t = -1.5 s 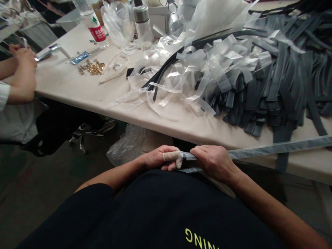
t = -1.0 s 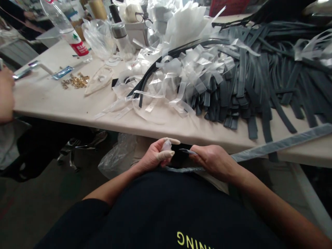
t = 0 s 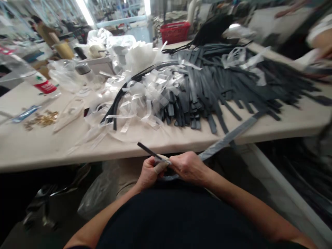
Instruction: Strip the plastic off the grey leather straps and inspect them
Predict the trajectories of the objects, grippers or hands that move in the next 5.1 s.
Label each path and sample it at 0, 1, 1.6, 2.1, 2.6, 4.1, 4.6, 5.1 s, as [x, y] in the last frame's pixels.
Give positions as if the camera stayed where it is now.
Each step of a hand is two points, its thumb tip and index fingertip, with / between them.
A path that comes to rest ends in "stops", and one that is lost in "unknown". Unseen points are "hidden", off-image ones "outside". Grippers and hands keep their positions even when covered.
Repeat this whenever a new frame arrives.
grey leather strap in plastic sleeve: [217, 147] [199, 152] outside outside hidden hidden hidden hidden
grey leather strap in plastic sleeve: [171, 178] [176, 171] [213, 181] [207, 182] [202, 178] [158, 155] [169, 152] [183, 150]
left hand: [169, 163]/[166, 164] [154, 154]/[145, 160] [201, 145]/[196, 141] [188, 153]/[183, 153] [186, 152]/[181, 152] [140, 144]/[147, 143] unknown
right hand: [169, 166]/[174, 168] [253, 146]/[246, 142] outside outside [305, 171]/[310, 172] [163, 157]/[165, 165] unknown

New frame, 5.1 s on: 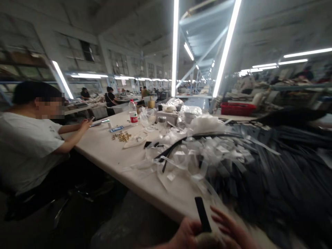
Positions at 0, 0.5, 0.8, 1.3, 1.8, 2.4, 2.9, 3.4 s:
grey leather strap in plastic sleeve: outside outside outside [241, 225] [239, 248] [225, 231] outside hidden

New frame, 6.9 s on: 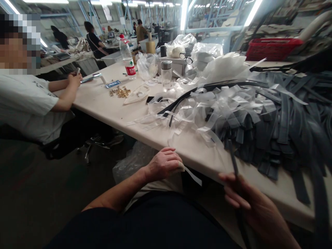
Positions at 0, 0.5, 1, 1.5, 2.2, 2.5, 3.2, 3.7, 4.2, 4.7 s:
dark grey leather strap: hidden [213, 187] [208, 189] [178, 150] [178, 153] [183, 150] [201, 141] [242, 210] [235, 199] [236, 197]
clear plastic sleeve: [174, 147] [169, 148] [173, 158] [174, 163] [181, 153] [183, 160] [197, 162] [192, 155] [197, 157] [198, 157]
left hand: [183, 173]/[183, 172] [166, 160]/[165, 157] [177, 173]/[178, 177] [172, 175]/[175, 183] [180, 171]/[181, 164] [188, 176]/[187, 174] [205, 198]/[199, 200] [214, 168]/[208, 170] [219, 171]/[212, 171] [215, 167]/[213, 169]

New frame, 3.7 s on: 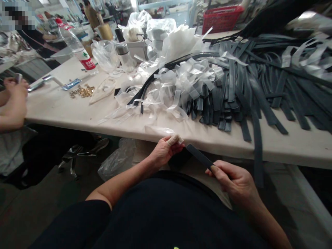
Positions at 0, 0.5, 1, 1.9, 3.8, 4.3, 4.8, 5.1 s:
dark grey leather strap: [205, 160] [201, 155] [202, 153] [191, 161] [182, 162] [178, 163] [196, 166] [194, 165]
clear plastic sleeve: [162, 131] [166, 132] [167, 132] [158, 127] [161, 124] [155, 123] [165, 128] [169, 129]
left hand: [179, 135]/[178, 140] [183, 137]/[181, 140] [182, 135]/[182, 138] [182, 149]/[184, 149] [200, 188]/[202, 177] [201, 194]/[201, 185] [190, 159]/[192, 154] [190, 154]/[190, 152]
right hand: [211, 164]/[208, 173] [206, 161]/[203, 168] [206, 160]/[201, 165] [200, 170]/[200, 178] unknown

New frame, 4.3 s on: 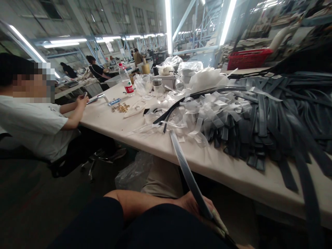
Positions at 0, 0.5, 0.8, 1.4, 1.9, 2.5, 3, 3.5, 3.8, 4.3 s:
dark grey leather strap: [196, 192] [217, 203] [215, 201] [205, 196] [204, 192] [197, 178] [193, 172] [195, 172] [192, 171] [196, 174]
clear plastic sleeve: [176, 144] [185, 151] [190, 153] [174, 147] [180, 149] [183, 148] [184, 153] [187, 156] [188, 162] [197, 176]
left hand: [223, 240]/[223, 231] [210, 191]/[213, 186] [210, 185]/[210, 184] [192, 164]/[195, 167] [200, 174]/[202, 176] [205, 182]/[207, 182] [200, 178]/[203, 181] [198, 173]/[201, 175] [195, 169]/[197, 171] [194, 167]/[197, 168]

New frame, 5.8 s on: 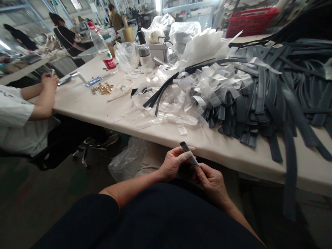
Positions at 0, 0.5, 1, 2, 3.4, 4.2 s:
dark grey leather strap: [191, 158] [190, 160] [193, 161] [178, 155] [182, 158] [174, 148]
clear plastic sleeve: [193, 160] [191, 162] [194, 161] [182, 160] [178, 153] [178, 151]
left hand: [190, 152]/[191, 147] [189, 151]/[192, 151] [188, 146]/[194, 150] [164, 130]/[167, 132] [125, 105]/[133, 107] [156, 117]/[163, 118]
right hand: [194, 167]/[193, 173] [193, 168]/[192, 174] [192, 165]/[188, 162] [181, 165]/[186, 176] [226, 192]/[211, 186] [183, 164]/[178, 158]

